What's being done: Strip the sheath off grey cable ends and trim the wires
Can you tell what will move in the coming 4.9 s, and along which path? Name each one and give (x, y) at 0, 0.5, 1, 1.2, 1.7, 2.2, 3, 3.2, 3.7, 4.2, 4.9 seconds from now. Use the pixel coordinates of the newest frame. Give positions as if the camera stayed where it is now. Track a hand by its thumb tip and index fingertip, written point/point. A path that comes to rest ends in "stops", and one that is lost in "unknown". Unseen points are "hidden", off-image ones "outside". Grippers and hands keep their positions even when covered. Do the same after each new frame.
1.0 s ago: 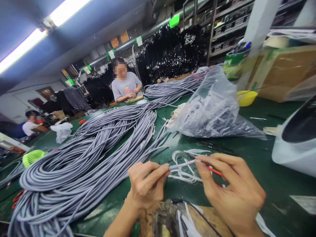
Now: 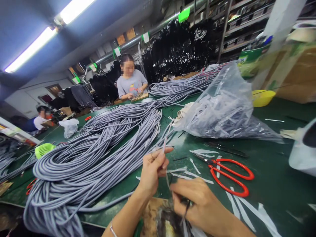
grey cable: (162, 155) (179, 165) (175, 164) (175, 164) (177, 169) (174, 173) (177, 175) (182, 171) (173, 173) (170, 175) (173, 163)
thin dark metal pick tool: (187, 208) (216, 180) (207, 175) (207, 175) (206, 174) (198, 166) (204, 167) (205, 168) (204, 159) (218, 158) hidden
left hand: (167, 150)/(174, 151) (187, 162)/(190, 163) (182, 159)/(185, 158) (181, 160)/(184, 157) (184, 166)/(187, 171) (179, 169)/(182, 170) (182, 170)/(184, 173) (179, 172)/(184, 167) (178, 168)/(178, 179) (179, 171)/(171, 186) (168, 161)/(177, 164)
right hand: (178, 189)/(172, 198) (191, 164)/(187, 165) (196, 168)/(185, 171) (194, 167)/(183, 171) (201, 164)/(192, 160) (196, 168)/(189, 167) (189, 169)/(188, 176) (184, 167)/(189, 179) (183, 170)/(186, 177) (192, 159)/(192, 163) (178, 160)/(182, 170)

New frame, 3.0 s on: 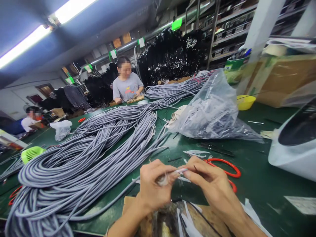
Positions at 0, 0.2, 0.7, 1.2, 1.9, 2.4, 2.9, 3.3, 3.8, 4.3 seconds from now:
grey cable: (172, 174) (176, 170) (168, 173) (165, 175) (167, 163) (159, 154) (172, 174) (157, 153) (160, 152) (159, 154)
red-handled scissors: (222, 169) (222, 169) (222, 169) (222, 169) (222, 169) (222, 169) (222, 169) (222, 169) (212, 170) (206, 162)
thin dark metal pick tool: (196, 166) (198, 166) (197, 158) (209, 157) hidden hidden (183, 153) (189, 169) (197, 190) (197, 190)
left hand: (176, 170)/(178, 172) (174, 171)/(178, 167) (173, 168)/(172, 179) (173, 171)/(166, 186) (162, 161)/(171, 164) (156, 151)/(164, 158) (168, 168)/(176, 175) (160, 145)/(162, 156) (163, 155)/(162, 157) (161, 152)/(161, 158)
right hand: (183, 168)/(182, 176) (178, 167)/(183, 178) (178, 169)/(180, 176) (185, 159)/(186, 163) (172, 160)/(176, 170) (165, 154)/(171, 164) (166, 148)/(173, 164) (162, 171)/(168, 181) (219, 169)/(212, 169) (200, 160)/(198, 159)

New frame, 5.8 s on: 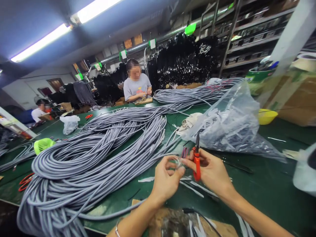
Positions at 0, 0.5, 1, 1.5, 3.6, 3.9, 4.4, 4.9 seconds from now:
grey cable: (178, 163) (173, 160) (168, 166) (175, 166) hidden hidden hidden hidden
grey cable: hidden hidden hidden hidden hidden (124, 150) (169, 178) (171, 180)
red-handled scissors: (197, 161) (203, 170) (210, 180) (201, 184) (233, 185) stops
thin dark metal pick tool: (209, 199) (209, 199) (209, 199) (209, 199) (209, 199) (195, 183) (195, 171) (195, 174)
left hand: (188, 166)/(181, 161) (178, 157)/(180, 165) (176, 163)/(172, 164) (173, 169)/(183, 176) (51, 172)/(48, 183) (122, 155)/(124, 150) (172, 178)/(175, 175) (170, 179)/(176, 180)
right hand: (178, 158)/(189, 159) (181, 165)/(194, 169) (187, 169)/(200, 174) (187, 172)/(193, 177) (210, 193)/(207, 194) (198, 183)/(194, 188) (176, 165)/(177, 170) (180, 167)/(178, 171)

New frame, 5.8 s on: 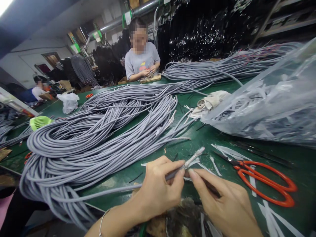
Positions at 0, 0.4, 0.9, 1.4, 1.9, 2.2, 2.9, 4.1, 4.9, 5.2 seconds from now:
grey cable: (179, 170) (177, 169) (181, 170) (173, 152) (176, 164) (177, 165) (175, 168) (171, 158) (178, 172) (168, 156)
thin dark metal pick tool: (210, 186) (213, 192) (212, 188) (224, 198) (206, 186) (206, 187) (203, 188) hidden (207, 186) (206, 185)
left hand: (181, 169)/(189, 165) (181, 168)/(185, 165) (183, 170)/(187, 166) (173, 155)/(178, 155) (178, 165)/(182, 165) (179, 166)/(182, 166) (178, 167)/(181, 167) (172, 161)/(175, 163) (180, 174)/(186, 173) (169, 156)/(175, 166)
right hand: (195, 171)/(186, 179) (196, 173)/(190, 178) (197, 171)/(188, 178) (200, 182)/(192, 184) (193, 170)/(187, 176) (193, 170)/(187, 178) (193, 173)/(187, 181) (187, 199)/(179, 201) (192, 170)/(188, 180) (186, 193)/(180, 199)

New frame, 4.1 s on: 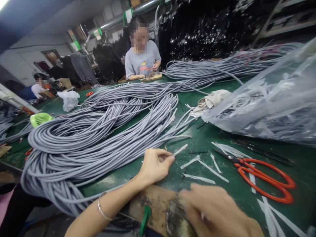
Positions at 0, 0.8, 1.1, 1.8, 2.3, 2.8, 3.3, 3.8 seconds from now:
grey cable: (172, 156) (179, 169) (169, 154) (175, 162) (179, 169) (178, 170) (173, 159) (175, 166)
thin dark metal pick tool: hidden (207, 182) (207, 182) (205, 181) (206, 181) (200, 191) (211, 182) hidden
left hand: (173, 159)/(176, 161) (181, 171)/(186, 170) (170, 154)/(175, 164) (177, 163)/(182, 165) (180, 169)/(184, 167) (179, 172)/(184, 167) (172, 158)/(176, 168) (173, 159)/(177, 170)
right hand: (188, 195)/(180, 197) (193, 167)/(188, 177) (187, 189)/(181, 196) (189, 166)/(188, 181) (189, 167)/(187, 180) (187, 175)/(183, 178) (194, 165)/(192, 167) (190, 177)/(186, 182)

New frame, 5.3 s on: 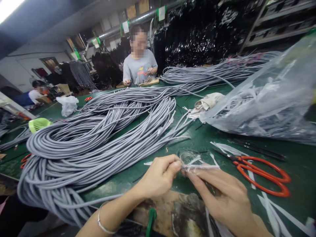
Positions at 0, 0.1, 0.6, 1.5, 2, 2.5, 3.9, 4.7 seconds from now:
grey cable: (180, 165) (181, 166) (159, 139) (174, 152) (179, 162) (168, 150) (184, 165) (178, 165)
thin dark metal pick tool: (211, 188) (211, 189) hidden hidden (210, 176) (207, 181) hidden (204, 160)
left hand: (182, 161)/(179, 174) (179, 160)/(179, 174) (164, 143)/(168, 151) (179, 154)/(181, 160) (181, 163)/(184, 163) (170, 151)/(173, 151) (181, 168)/(190, 164) (182, 166)/(166, 166)
right hand: (193, 170)/(188, 177) (193, 172)/(187, 176) (190, 188)/(189, 196) (197, 150)/(196, 158) (190, 161)/(188, 175) (195, 168)/(185, 167) (194, 159)/(197, 176) (180, 162)/(180, 145)

